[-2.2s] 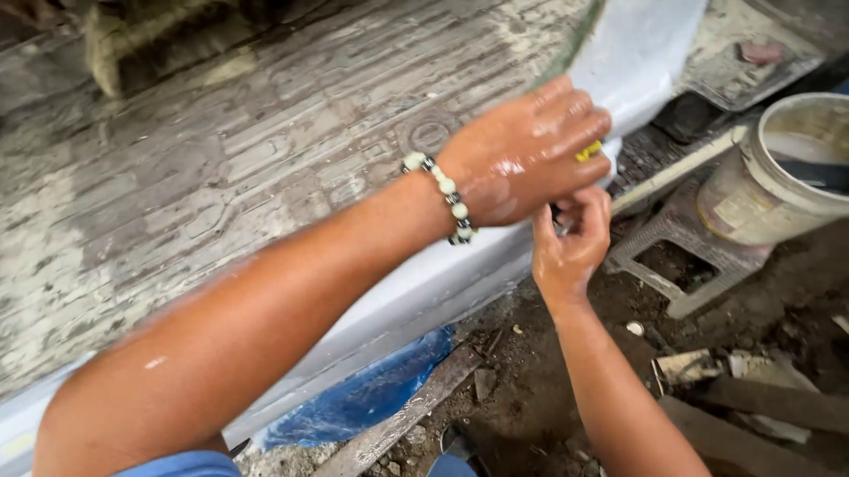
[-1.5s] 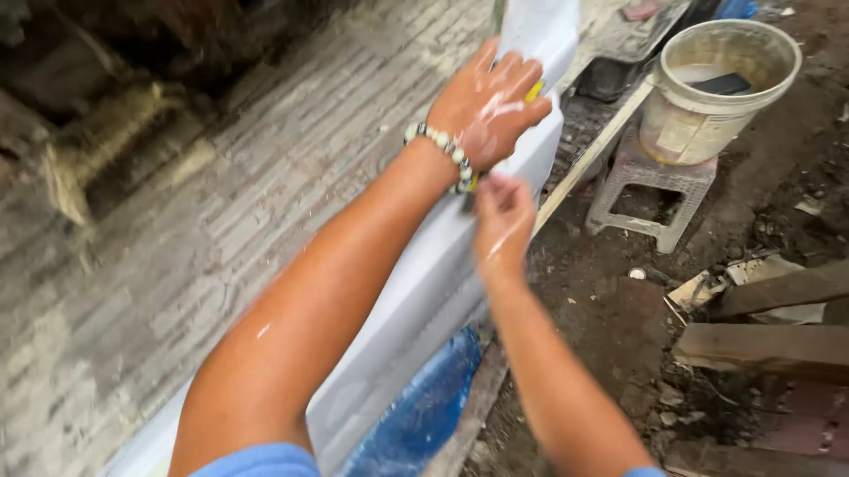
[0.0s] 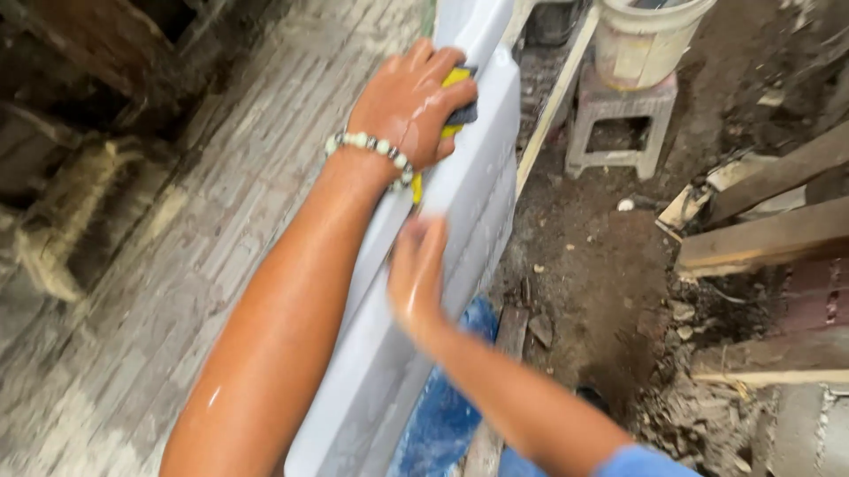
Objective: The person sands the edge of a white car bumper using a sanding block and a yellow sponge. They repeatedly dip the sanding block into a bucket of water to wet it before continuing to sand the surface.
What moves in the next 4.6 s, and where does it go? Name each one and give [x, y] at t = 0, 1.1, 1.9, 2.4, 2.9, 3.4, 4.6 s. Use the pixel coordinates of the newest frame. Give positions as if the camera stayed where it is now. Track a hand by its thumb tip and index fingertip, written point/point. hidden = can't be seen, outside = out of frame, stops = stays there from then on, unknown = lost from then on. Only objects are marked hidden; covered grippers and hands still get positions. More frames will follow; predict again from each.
yellow and grey sponge: [458, 101] [476, 75] [467, 67] [468, 64] [466, 65] [471, 62] [457, 94]
small dark sanding block: hidden [440, 174] hidden hidden hidden hidden [387, 270]
left hand: [444, 148]/[462, 108] [466, 99]/[473, 65] [467, 104]/[477, 56] [466, 100]/[475, 57] [469, 102]/[473, 57] [467, 104]/[472, 60] [443, 138]/[468, 88]
right hand: [418, 212]/[423, 212] [478, 92]/[477, 99] [488, 77]/[487, 87] [479, 93]/[487, 88] [473, 95]/[480, 98] [467, 106]/[482, 103] [414, 226]/[419, 219]

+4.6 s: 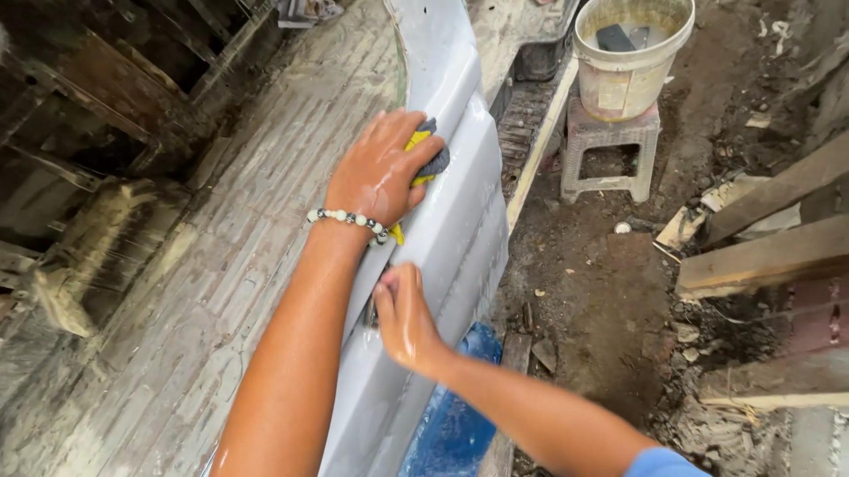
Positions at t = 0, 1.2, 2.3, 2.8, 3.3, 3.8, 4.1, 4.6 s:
yellow and grey sponge: [427, 151] [429, 155] [440, 118] [440, 119] [442, 118] [445, 122] [441, 122] [439, 117]
small dark sanding block: [373, 311] hidden hidden hidden hidden [451, 158] [445, 173] [445, 169]
left hand: [418, 190]/[436, 146] [430, 187]/[437, 147] [440, 153]/[451, 108] [438, 150]/[450, 102] [442, 151]/[454, 106] [443, 150]/[455, 108] [440, 152]/[451, 108] [436, 152]/[448, 106]
right hand: [397, 268]/[402, 261] [423, 208]/[424, 206] [457, 148]/[463, 142] [456, 142]/[462, 138] [450, 160]/[450, 163] [466, 128]/[468, 129] [438, 188]/[452, 154] [431, 195]/[451, 156]

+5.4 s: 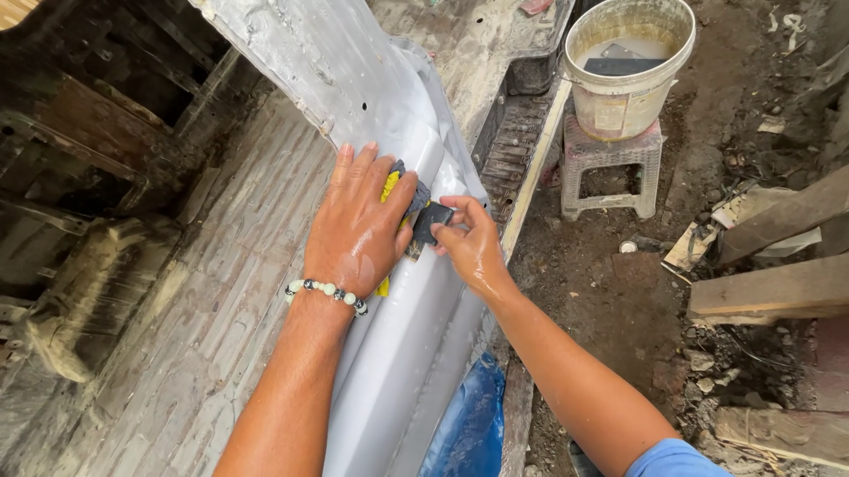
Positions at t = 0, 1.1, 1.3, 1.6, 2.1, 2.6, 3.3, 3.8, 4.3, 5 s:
small dark sanding block: [428, 225] [424, 228] [422, 226] [422, 227] [416, 230] [418, 231] [420, 228] [444, 224] [447, 217] [427, 204]
right hand: [434, 230]/[441, 204] [435, 222]/[435, 208] [433, 224]/[433, 208] [423, 226]/[438, 197] [416, 222]/[431, 209] [417, 225]/[430, 209] [417, 230]/[435, 220] [448, 224]/[458, 212] [437, 232]/[458, 216] [437, 200]/[433, 197]

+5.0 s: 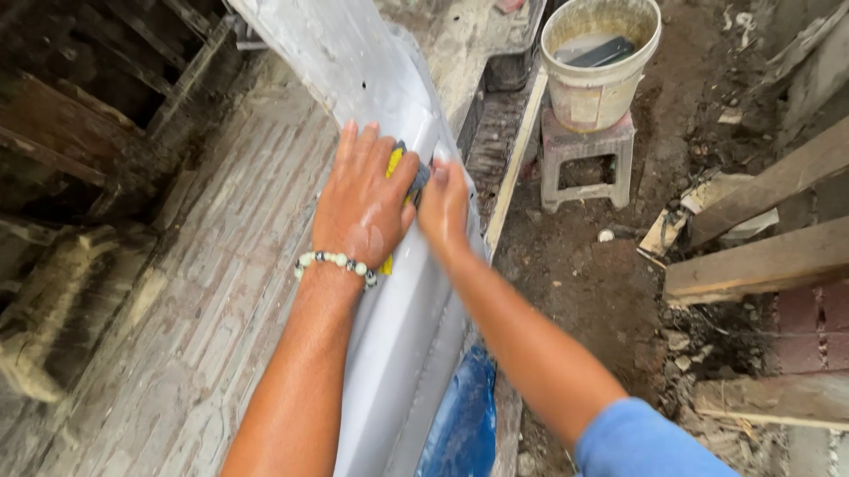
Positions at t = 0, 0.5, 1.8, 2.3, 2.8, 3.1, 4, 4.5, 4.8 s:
yellow and grey sponge: [403, 163] [408, 172] [431, 174] [423, 195] [419, 191] [420, 188] [410, 193] stops
small dark sanding block: [421, 189] hidden hidden [437, 175] hidden hidden hidden [446, 211] [447, 196]
left hand: [405, 204]/[410, 166] [411, 209]/[415, 160] [437, 194]/[439, 181] [432, 219]/[440, 190] [432, 215]/[437, 186] [435, 217]/[439, 185] [425, 220]/[425, 198] [421, 221]/[418, 200] [421, 219]/[418, 199]
right hand: [430, 185]/[426, 182] [430, 178]/[426, 183] [424, 197]/[421, 191] [431, 201]/[431, 190] [437, 185]/[433, 183] [423, 221]/[425, 205] [439, 152]/[444, 146] [430, 225]/[429, 208] [441, 212]/[444, 179]

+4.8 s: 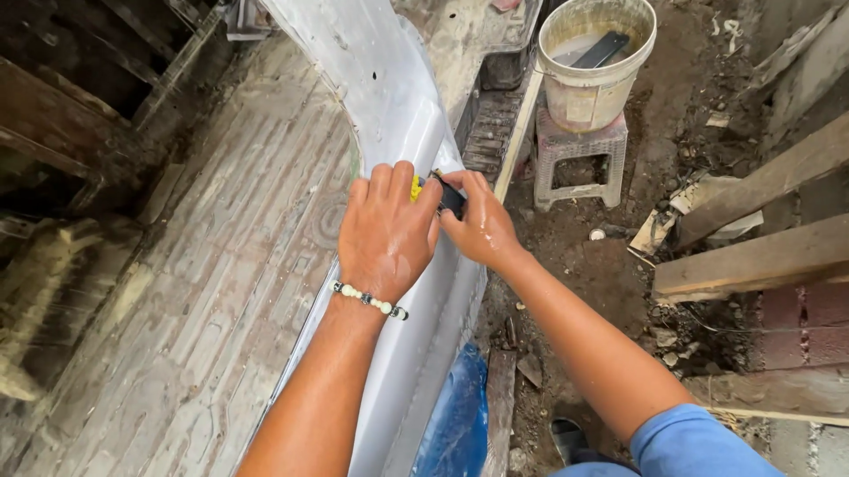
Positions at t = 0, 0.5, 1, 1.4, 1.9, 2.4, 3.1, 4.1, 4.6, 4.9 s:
small dark sanding block: [450, 196] [447, 187] [451, 202] [454, 199] [451, 203] [452, 205] [457, 205] [450, 182] [428, 236] [428, 222]
left hand: [430, 219]/[428, 198] [430, 221]/[427, 199] [430, 218]/[432, 195] [431, 220]/[430, 190] [431, 224]/[433, 193] [429, 223]/[431, 192] [432, 220]/[432, 196] [429, 226]/[429, 203] [430, 215]/[430, 190] [438, 215]/[440, 186]
right hand: [444, 213]/[447, 179] [457, 203]/[449, 172] [457, 212]/[443, 187] [453, 204]/[445, 180] [456, 206]/[449, 191] [445, 205]/[445, 190] [449, 216]/[446, 192] [444, 217]/[434, 197] [420, 240]/[419, 223] [427, 195]/[423, 184]

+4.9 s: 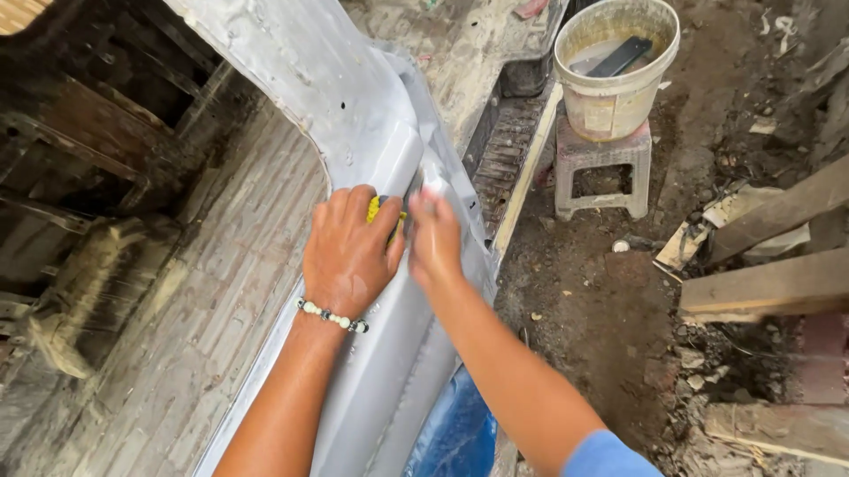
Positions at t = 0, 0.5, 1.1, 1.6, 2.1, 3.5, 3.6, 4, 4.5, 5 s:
yellow and grey sponge: [378, 208] [383, 205] [401, 133] [400, 159] [399, 187] [379, 283] [378, 277] [371, 275] [372, 279] [369, 273]
small dark sanding block: [407, 236] [406, 214] hidden hidden hidden hidden hidden hidden hidden [410, 233]
left hand: [399, 234]/[399, 206] [399, 227]/[398, 200] [418, 148]/[411, 142] [420, 140]/[411, 140] [405, 207]/[406, 199] [392, 302]/[394, 280] [392, 302]/[394, 281] [388, 301]/[386, 284] stops
right hand: [408, 208]/[406, 197] [407, 215]/[410, 205] [412, 184]/[409, 180] [412, 175]/[409, 171] [389, 245]/[392, 245] [406, 282]/[390, 277] [408, 272]/[397, 270] [408, 248]/[410, 245] [408, 240]/[415, 237] [413, 216]/[419, 213]

